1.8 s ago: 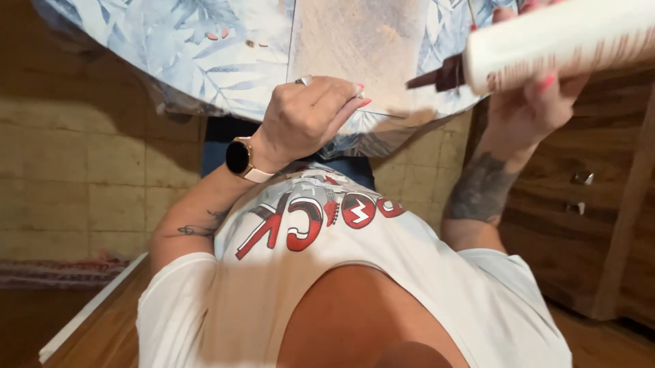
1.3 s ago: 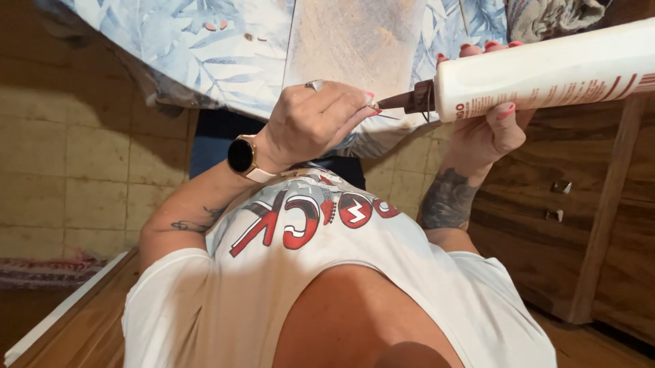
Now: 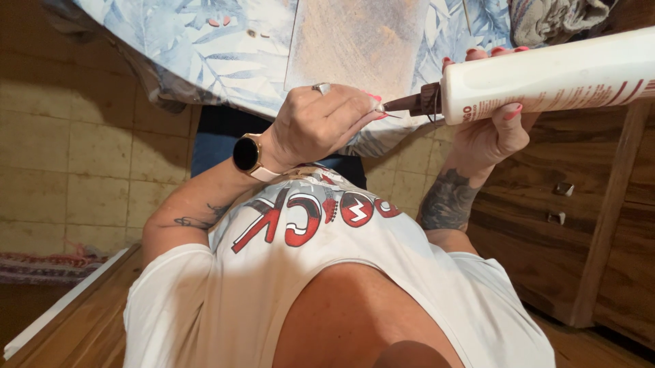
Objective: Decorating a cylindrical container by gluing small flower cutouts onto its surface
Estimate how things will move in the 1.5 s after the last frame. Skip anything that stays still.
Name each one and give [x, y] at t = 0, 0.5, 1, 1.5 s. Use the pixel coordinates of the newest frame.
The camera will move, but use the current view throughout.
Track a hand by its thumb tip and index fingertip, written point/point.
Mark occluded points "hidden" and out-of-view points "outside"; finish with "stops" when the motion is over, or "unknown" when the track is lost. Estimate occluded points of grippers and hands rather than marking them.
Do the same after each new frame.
white glue bottle with brown nozzle: [553, 77] [470, 4] outside outside
small yellow petal cutout: [380, 107] [366, 101] outside outside
left hand: [381, 112]/[371, 105] [370, 107]/[358, 95] outside outside
right hand: [513, 111]/[524, 52] [462, 42]/[504, 11] outside outside

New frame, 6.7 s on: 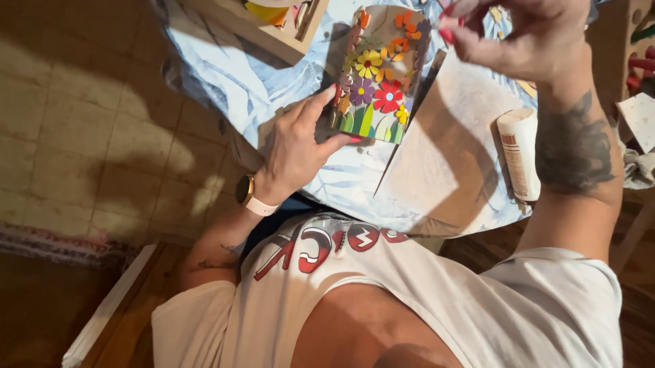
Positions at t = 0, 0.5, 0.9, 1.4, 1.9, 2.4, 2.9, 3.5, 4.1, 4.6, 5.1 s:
flower-decorated cylindrical container: [381, 76] [381, 69] [376, 63] stops
small yellow petal cutout: [436, 26] [402, 63] [393, 59] [394, 59] [394, 60] [396, 71] stops
left hand: [351, 138]/[330, 89] [354, 139]/[334, 82] stops
right hand: [442, 34]/[457, 18] [409, 64]/[411, 49] [396, 59]/[398, 41] [398, 56]/[395, 44] [399, 60]/[393, 46] [435, 66]/[432, 53] [414, 72]/[407, 59] [413, 69]/[404, 58] stops

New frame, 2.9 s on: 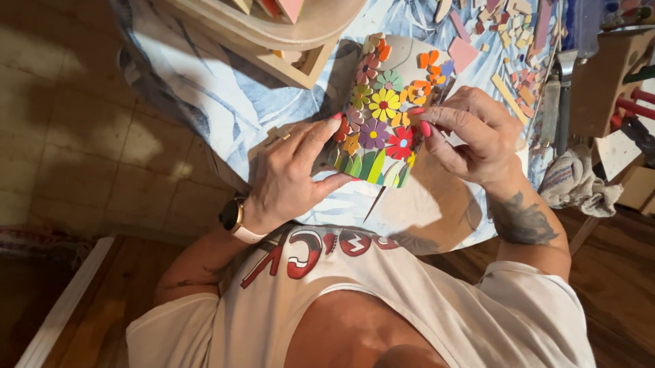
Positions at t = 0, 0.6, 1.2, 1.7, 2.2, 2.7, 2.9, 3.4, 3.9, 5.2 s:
left hand: [359, 174]/[334, 120] [356, 174]/[336, 121] [356, 174]/[336, 121] [356, 174]/[336, 122] [355, 173]/[336, 122] [356, 175]/[335, 122] [355, 174]/[335, 121] [354, 174]/[335, 121] [355, 175]/[334, 124] [313, 183]/[307, 139]
right hand: [425, 125]/[418, 109] [423, 120]/[416, 108] [424, 117]/[417, 106] [425, 120]/[419, 106] [422, 118]/[415, 106] [420, 119]/[413, 107] [420, 118]/[413, 106] [419, 123]/[411, 112] [429, 123]/[422, 110] [488, 89]/[493, 82]

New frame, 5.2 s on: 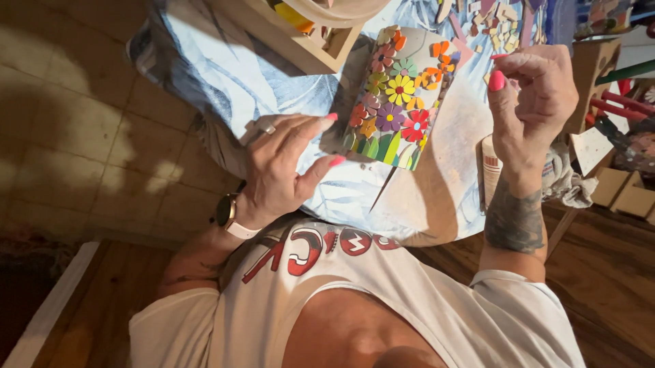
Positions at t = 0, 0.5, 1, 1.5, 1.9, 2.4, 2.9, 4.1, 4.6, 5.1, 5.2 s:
small yellow petal cutout: hidden hidden hidden hidden [430, 104] [440, 194] [453, 247] hidden hidden hidden hidden
left hand: [338, 156]/[331, 116] [328, 145]/[328, 124] [323, 143]/[325, 120] [322, 141]/[325, 119] [323, 144]/[327, 120] [422, 233]/[419, 218] [466, 256]/[446, 259] [400, 260]/[414, 225] [392, 259]/[410, 222] stops
right hand: [497, 70]/[500, 65] [477, 76]/[479, 76] [432, 108]/[436, 93] [418, 105]/[435, 94] [424, 107]/[437, 99] [442, 196]/[455, 190] [446, 244]/[450, 235] [425, 217]/[432, 230] [420, 205]/[423, 211] [404, 170]/[404, 173] [420, 215]/[428, 221]

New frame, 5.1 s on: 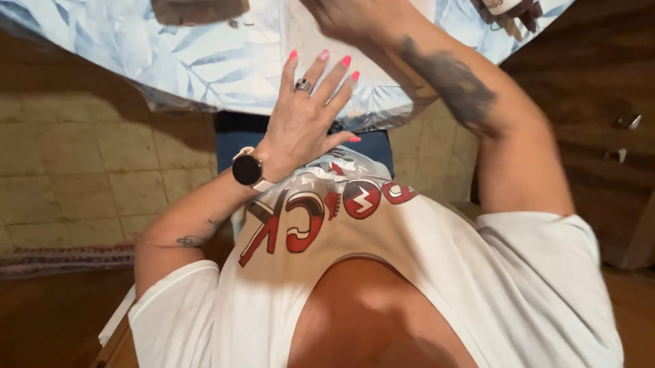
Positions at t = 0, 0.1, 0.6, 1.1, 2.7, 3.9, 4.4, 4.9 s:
small yellow petal cutout: hidden hidden [391, 83] [383, 83] hidden [378, 89] hidden hidden
left hand: [361, 140]/[356, 77] [359, 141]/[356, 78] [374, 93]/[383, 67] [375, 90]/[377, 85] [367, 137]/[366, 79] [374, 96]/[383, 79] [363, 135]/[353, 87] [365, 135]/[353, 86]
right hand: [330, 18]/[333, 23] [380, 68]/[396, 71] [401, 79]/[404, 98] [396, 75]/[385, 93] unknown

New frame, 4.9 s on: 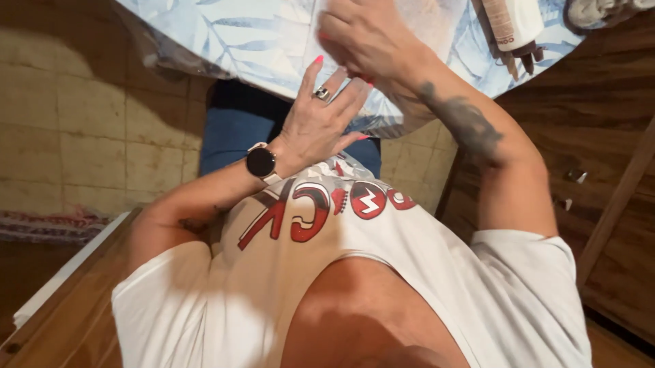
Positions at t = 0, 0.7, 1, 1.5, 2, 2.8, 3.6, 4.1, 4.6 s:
left hand: [369, 136]/[369, 85] [376, 92]/[387, 66] [375, 88]/[394, 69] [368, 129]/[368, 84] [376, 93]/[385, 54] [372, 84]/[382, 59] [374, 84]/[379, 64] [364, 116]/[358, 81] [349, 128]/[351, 84]
right hand: [342, 39]/[349, 43] [399, 75]/[393, 93] [399, 73]/[390, 94] [336, 37]/[339, 33] [406, 67]/[404, 84] [400, 62]/[385, 86] [390, 70]/[375, 93] [397, 76]/[406, 91] unknown

